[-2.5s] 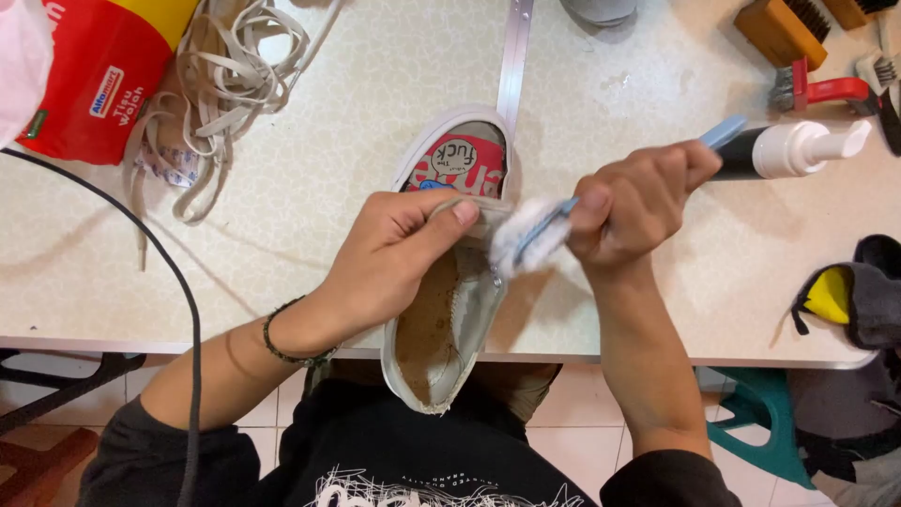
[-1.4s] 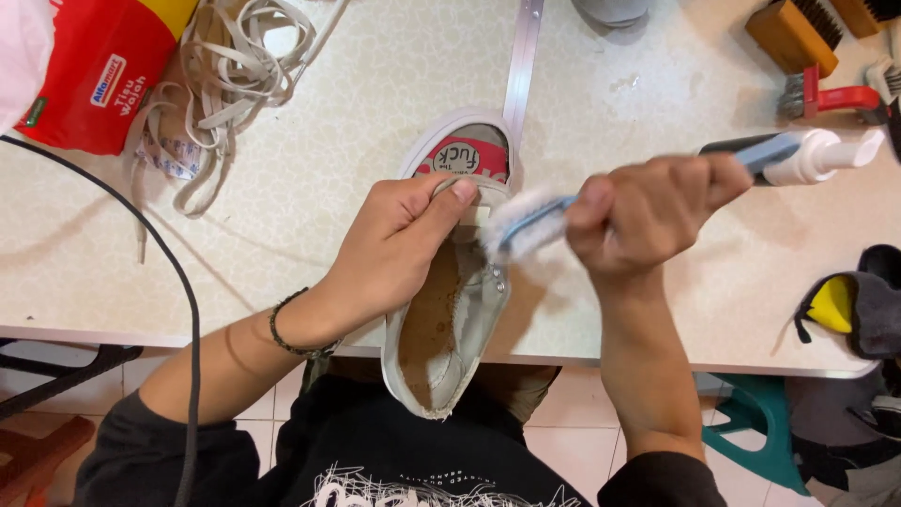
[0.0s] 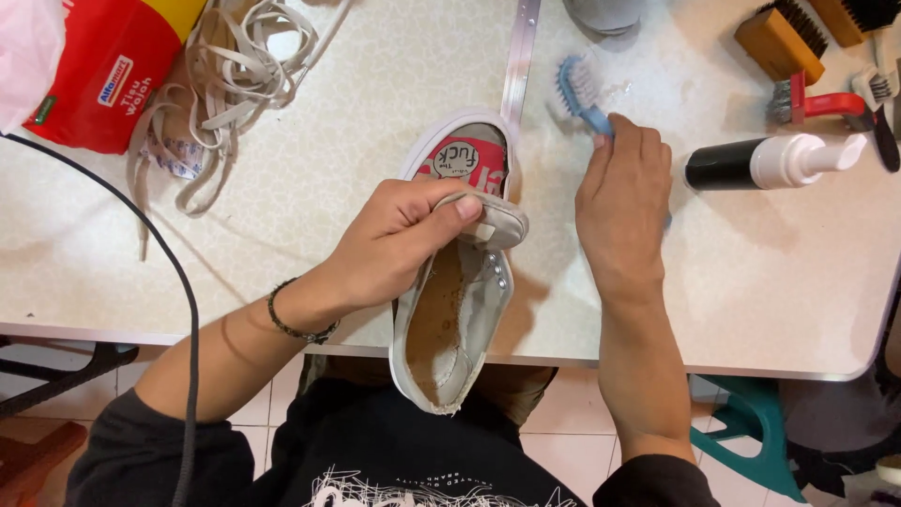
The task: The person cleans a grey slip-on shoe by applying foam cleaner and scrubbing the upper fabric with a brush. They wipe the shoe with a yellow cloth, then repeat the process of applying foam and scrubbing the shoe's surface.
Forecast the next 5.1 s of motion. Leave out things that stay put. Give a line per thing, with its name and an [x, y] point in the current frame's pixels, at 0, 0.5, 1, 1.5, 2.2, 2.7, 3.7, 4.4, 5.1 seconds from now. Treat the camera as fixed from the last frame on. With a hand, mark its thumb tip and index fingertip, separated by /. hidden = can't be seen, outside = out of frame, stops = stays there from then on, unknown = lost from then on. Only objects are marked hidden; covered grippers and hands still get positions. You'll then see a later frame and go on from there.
grey shoe with red print: [458, 265] [459, 265] [450, 266] [446, 264] [445, 263] [449, 261] [441, 264] [438, 263] [436, 258]
blue brush with white bristles: [610, 138] [603, 131] [603, 131] [603, 131] [603, 131] [603, 131] [575, 202] [620, 185] [649, 272]
black and white foam pump bottle: [771, 162] [773, 153] [554, 247] [531, 256] [760, 171] [748, 125] stops
left hand: [477, 196]/[503, 239] [472, 202]/[501, 225] [456, 181]/[475, 223] [467, 192]/[489, 236] [469, 185]/[454, 235] [469, 187]/[498, 217] [447, 176]/[476, 207] [457, 181]/[428, 232] [430, 147]/[469, 176]
right hand: [611, 138]/[612, 124] [755, 123]/[865, 142] [521, 243]/[533, 235] [500, 250]/[504, 246] [745, 167]/[869, 161] [731, 128]/[872, 134] [569, 204]/[567, 181] [582, 201]/[608, 173] [629, 246]/[653, 224]

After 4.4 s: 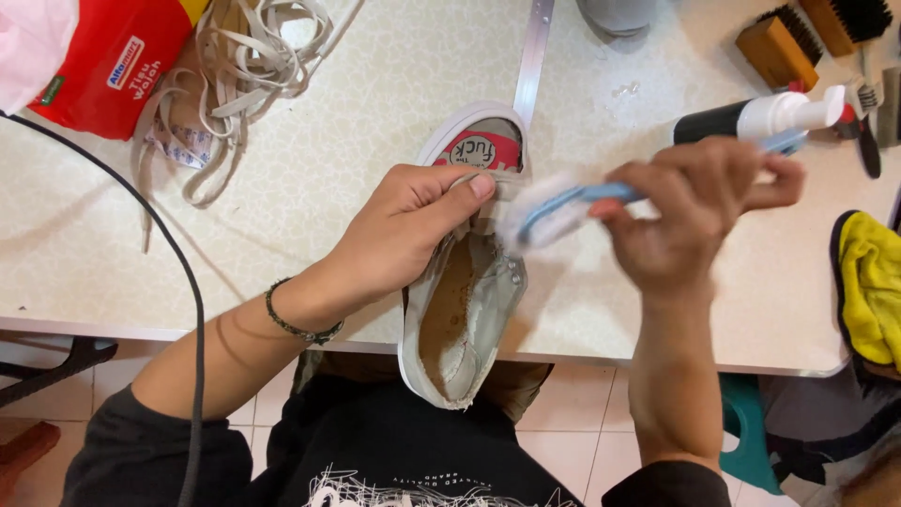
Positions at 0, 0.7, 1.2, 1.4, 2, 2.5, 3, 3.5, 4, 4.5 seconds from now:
grey shoe with red print: [466, 261] [462, 255] [479, 237] [509, 272] stops
blue brush with white bristles: [641, 187] [670, 273] [578, 342] [661, 283] [523, 347] [510, 348] [542, 318] [519, 347] [541, 327] [527, 337]
left hand: [488, 179]/[456, 229] [463, 144]/[498, 175] [412, 234]/[445, 195] [453, 311]/[468, 284] [469, 332]/[484, 279] [473, 337]/[490, 317] [466, 340]/[486, 297] [469, 345]/[487, 298] stops
right hand: [603, 203]/[624, 176] [647, 248]/[673, 227] [524, 364]/[534, 330] [655, 300]/[633, 295] [514, 352]/[516, 351] [508, 335]/[495, 351] [552, 310]/[536, 318] [515, 341]/[504, 358] [537, 322]/[530, 333] [527, 336]/[515, 337]

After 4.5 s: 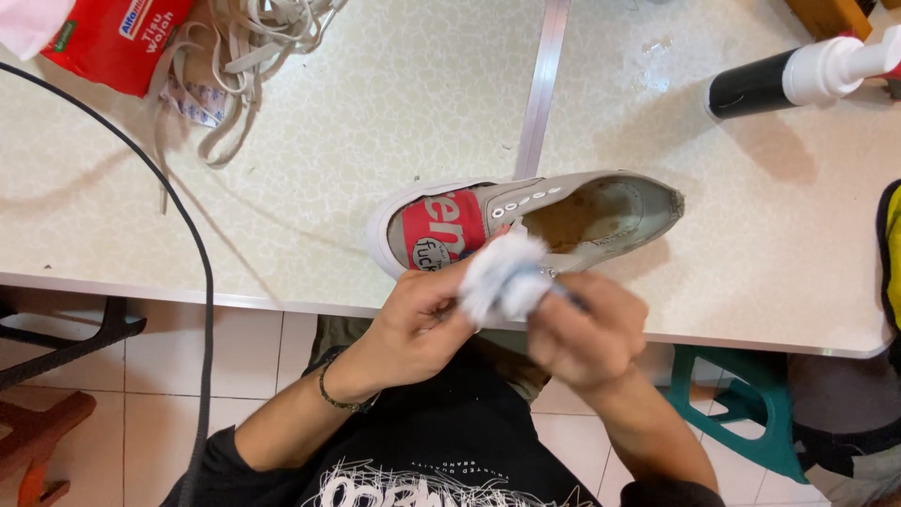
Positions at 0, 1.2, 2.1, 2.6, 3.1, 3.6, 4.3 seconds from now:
blue brush with white bristles: [546, 289] [568, 265] [538, 295] [570, 263] [547, 291] [622, 232] [546, 265]
left hand: [479, 304]/[508, 250] [487, 302]/[502, 239] [486, 300]/[500, 230] [486, 300]/[502, 233] [483, 286]/[496, 220] [480, 302]/[491, 238] [496, 276]/[495, 225]
right hand: [545, 292]/[533, 292] [558, 269]/[558, 279] [534, 296]/[531, 315] [564, 256]/[559, 277] [540, 292]/[537, 304] [616, 221]/[615, 221] [537, 285]/[543, 258]

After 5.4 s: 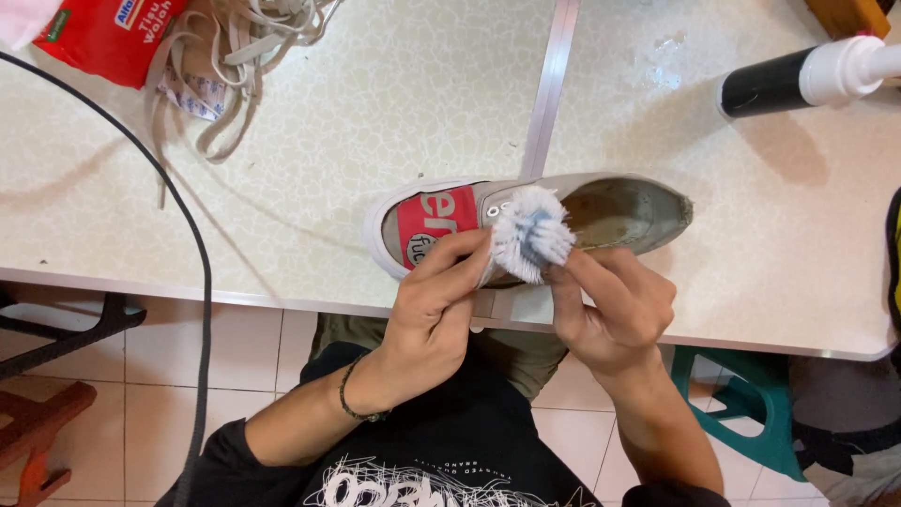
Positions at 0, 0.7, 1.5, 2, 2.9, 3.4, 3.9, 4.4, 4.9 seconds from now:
blue brush with white bristles: [563, 256] [541, 277] [550, 252] [606, 239] [595, 262] [577, 272] [613, 254] [619, 243] [569, 283]
left hand: [471, 269]/[513, 239] [471, 259]/[508, 257] [466, 258]/[505, 245] [481, 267]/[504, 230] [496, 271]/[515, 251] [517, 294]/[522, 259] [484, 280]/[515, 263] [489, 273]/[517, 261] [516, 303]/[518, 268]
right hand: [566, 252]/[554, 260] [540, 276]/[524, 279] [552, 252]/[546, 255] [609, 248]/[594, 234] [586, 273]/[573, 259] [551, 300]/[543, 280] [605, 270]/[585, 256] [613, 263]/[601, 241] [544, 313]/[543, 288]

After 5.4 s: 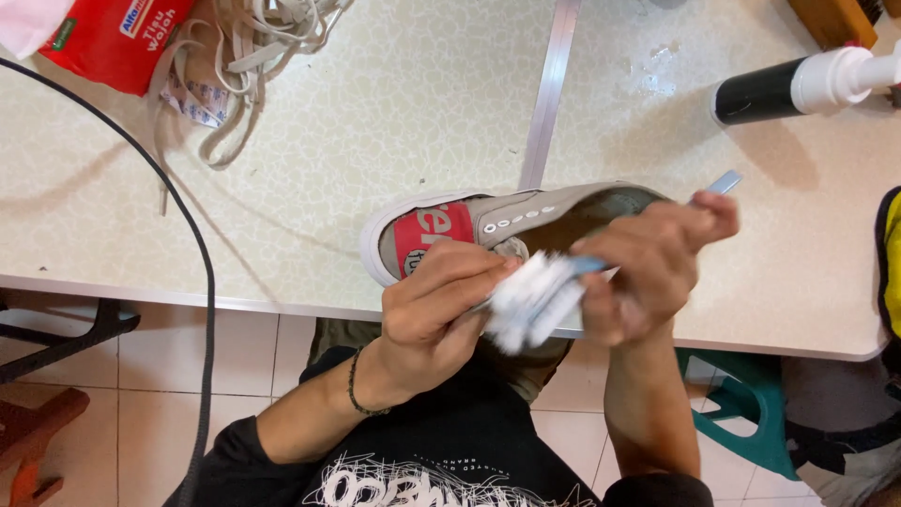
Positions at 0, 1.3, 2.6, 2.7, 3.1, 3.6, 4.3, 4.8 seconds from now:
blue brush with white bristles: [605, 258] [600, 264] [590, 225] [556, 267] [598, 262] [658, 241] [826, 197] [795, 252]
yellow and grey cloth: [888, 261] [888, 261] [888, 261] [888, 261] [888, 261] [888, 261] [888, 261] [789, 269]
left hand: [491, 293]/[513, 271] [489, 296]/[514, 275] [465, 280]/[486, 235] [473, 279]/[493, 236] [471, 283]/[492, 244] [484, 273]/[512, 241] [470, 262]/[484, 216] [467, 255]/[482, 209]
right hand: [598, 272]/[584, 256] [601, 282]/[582, 251] [587, 235]/[576, 224] [540, 277]/[535, 269] [563, 270]/[561, 264] [609, 243]/[594, 232] [810, 192]/[789, 192] unknown

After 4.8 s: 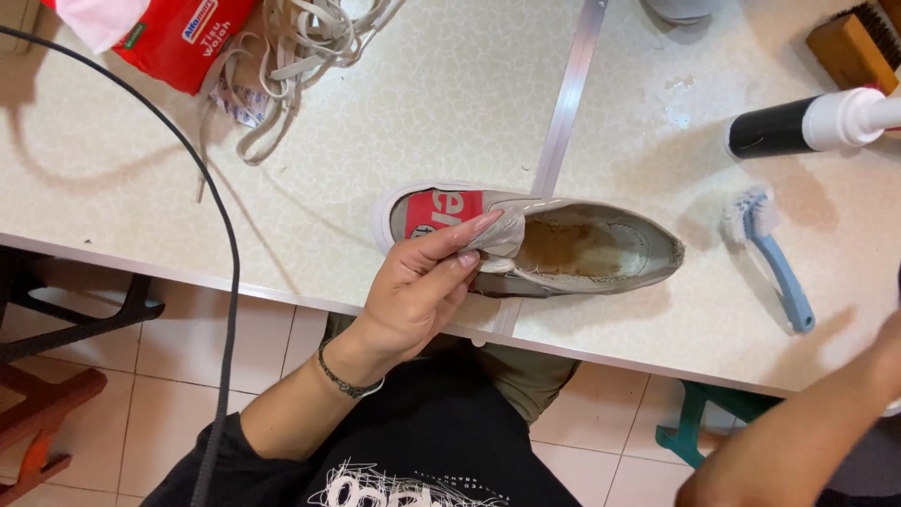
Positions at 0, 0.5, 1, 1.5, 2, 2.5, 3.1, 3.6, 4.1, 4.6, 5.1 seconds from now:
grey shoe with red print: [528, 242] [532, 243] [530, 250] [510, 248] [522, 262] [520, 255] [513, 252] [513, 252] [517, 251] [532, 257] [528, 254]
yellow and grey cloth: [814, 302] [676, 303] [454, 305] [591, 277] [695, 210] [673, 305] [601, 422] [769, 352] [558, 309] [543, 347] [505, 316]
left hand: [470, 259]/[487, 216] [474, 259]/[494, 217] [464, 294]/[460, 305] [468, 268]/[483, 213] [476, 263]/[469, 181] [455, 281]/[460, 202] [555, 501]/[599, 462] [476, 324]/[433, 263] [503, 250]/[478, 251] [450, 217]/[450, 244] [459, 260]/[454, 282]

